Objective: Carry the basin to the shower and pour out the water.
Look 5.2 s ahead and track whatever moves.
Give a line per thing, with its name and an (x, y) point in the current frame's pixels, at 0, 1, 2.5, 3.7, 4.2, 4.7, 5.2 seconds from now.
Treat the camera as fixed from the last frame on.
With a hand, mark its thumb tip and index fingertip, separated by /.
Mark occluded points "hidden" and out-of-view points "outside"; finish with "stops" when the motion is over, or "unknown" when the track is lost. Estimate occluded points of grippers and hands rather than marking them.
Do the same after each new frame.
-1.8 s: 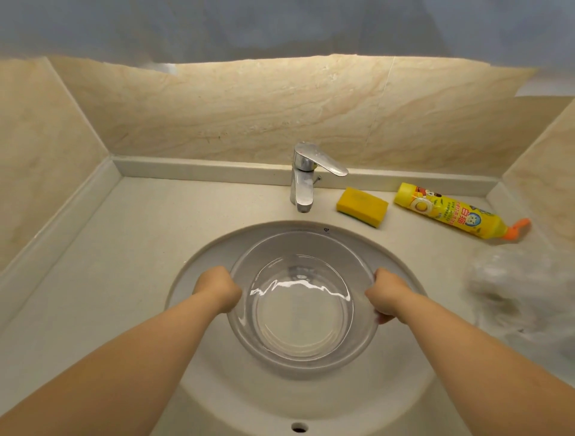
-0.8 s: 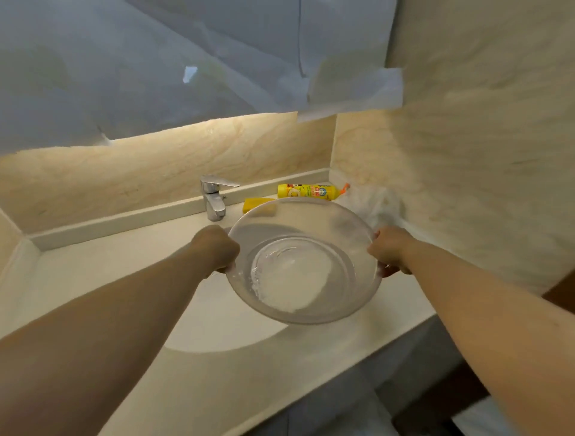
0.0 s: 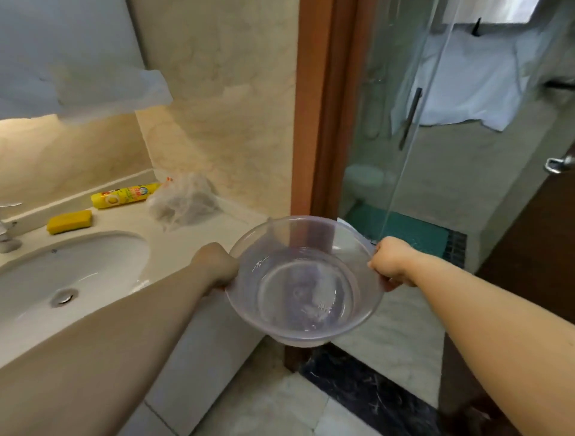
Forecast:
clear plastic basin: (305, 281) (451, 212) (463, 150) (423, 138) (401, 148) (389, 171) (377, 194)
left hand: (230, 271)/(227, 278) (402, 193)/(401, 197) (440, 141)/(437, 143) (408, 135)/(404, 138) (387, 146)/(383, 150) (375, 170)/(373, 173) (366, 193)/(363, 195)
right hand: (377, 266)/(371, 270) (512, 215)/(507, 217) (492, 147)/(492, 149) (437, 133)/(434, 136) (412, 142)/(409, 144) (398, 166)/(396, 168) (387, 190)/(385, 192)

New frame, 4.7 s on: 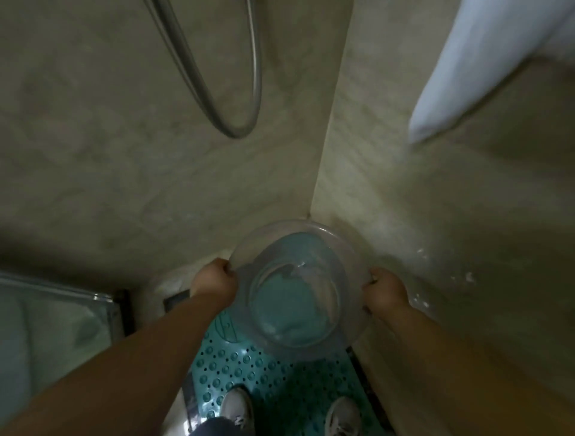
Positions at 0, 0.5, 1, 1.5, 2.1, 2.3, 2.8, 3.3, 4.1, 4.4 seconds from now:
clear plastic basin: (299, 291) (297, 287) (297, 279) (296, 278) (298, 274) stops
left hand: (229, 268)/(227, 267) (254, 272)/(251, 270) (259, 264)/(253, 265) (259, 260)/(256, 262) (257, 259)/(258, 259) (256, 259)/(255, 256) (258, 258)/(254, 253) (263, 258)/(257, 251) (266, 255)/(264, 255) (267, 254)/(264, 251)
right hand: (369, 283)/(362, 276) (339, 285)/(338, 284) (339, 276)/(340, 276) (337, 274)/(339, 276) (339, 272)/(341, 273) (339, 271)/(341, 273) (336, 270)/(337, 274) (336, 272)/(336, 273) (338, 270)/(333, 269) (338, 269)/(334, 268)

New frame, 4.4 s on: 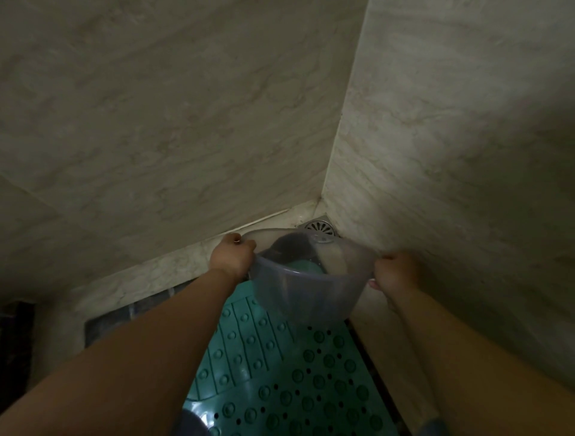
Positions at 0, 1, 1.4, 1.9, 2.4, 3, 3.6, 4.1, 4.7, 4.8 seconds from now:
clear plastic basin: (311, 275) (311, 272) (312, 269) (313, 268) (313, 266) (313, 249) (313, 236) (313, 222) (312, 217) (312, 217)
left hand: (254, 242)/(249, 239) (253, 229)/(244, 229) (255, 221)/(246, 226) (255, 213)/(250, 224) (254, 209)/(258, 231) (261, 216)/(258, 222) (273, 223)/(251, 224) (273, 217)/(267, 221) (270, 212)/(263, 218) (268, 211)/(261, 217)
right hand: (378, 270)/(369, 269) (379, 259)/(373, 267) (380, 249)/(368, 258) (378, 242)/(367, 245) (383, 242)/(368, 249) (374, 230)/(370, 235) (354, 234)/(364, 226) (352, 233)/(356, 225) (360, 222)/(364, 212) (361, 220)/(366, 212)

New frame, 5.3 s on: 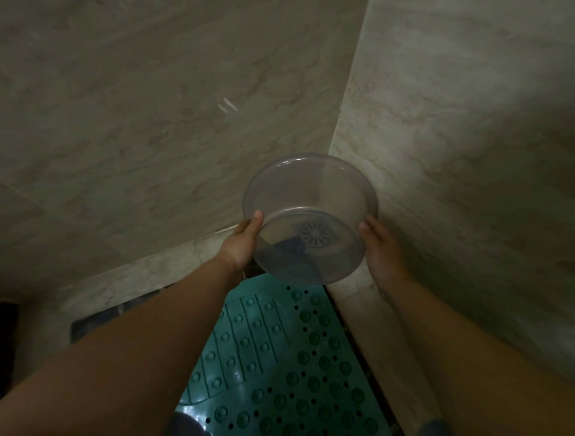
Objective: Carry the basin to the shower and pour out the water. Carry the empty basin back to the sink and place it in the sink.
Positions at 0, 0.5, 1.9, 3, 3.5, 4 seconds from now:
clear plastic basin: (310, 219) (309, 223) (306, 223) (285, 233) hidden hidden
left hand: (260, 210)/(258, 217) (259, 213)/(262, 223) (253, 229)/(262, 238) (211, 239)/(210, 234) unknown
right hand: (362, 221)/(365, 212) (358, 224)/(362, 214) (365, 234)/(355, 232) (354, 242)/(347, 240) outside unknown

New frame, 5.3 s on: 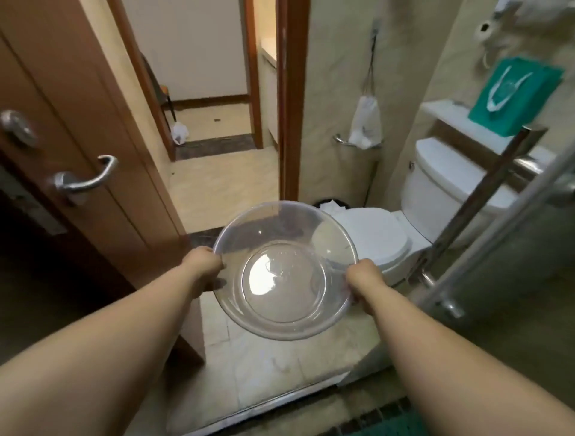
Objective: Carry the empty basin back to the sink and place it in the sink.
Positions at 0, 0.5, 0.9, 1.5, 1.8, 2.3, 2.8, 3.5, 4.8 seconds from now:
clear plastic basin: (285, 271) (271, 188) (254, 133) (229, 89) (226, 75) (251, 50) (287, 39) (318, 53) (323, 65)
left hand: (222, 265)/(224, 259) (221, 185)/(225, 186) (214, 130)/(217, 133) (199, 91)/(201, 90) (198, 75)/(199, 76) (230, 45)/(232, 47) (270, 34)/(274, 36) (309, 48)/(312, 48) (316, 56)/(319, 59)
right hand: (351, 273)/(350, 269) (318, 184)/(318, 185) (291, 127)/(294, 129) (259, 84)/(257, 88) (252, 69)/(252, 74) (274, 49)/(275, 55) (305, 40)/(303, 42) (330, 58)/(327, 55) (331, 68)/(333, 73)

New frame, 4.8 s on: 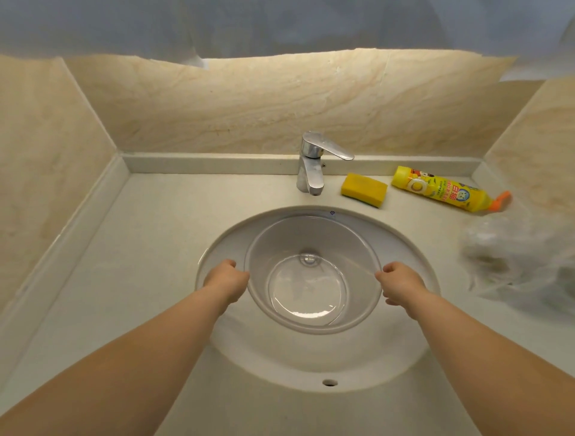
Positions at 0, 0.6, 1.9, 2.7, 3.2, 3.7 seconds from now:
left hand: (244, 271)/(232, 261) (257, 286)/(251, 270) (249, 285)/(252, 270) (248, 285)/(248, 267) (249, 284)/(251, 267) (251, 286)/(253, 268)
right hand: (379, 272)/(381, 273) (383, 273)/(372, 273) (388, 285)/(376, 285) stops

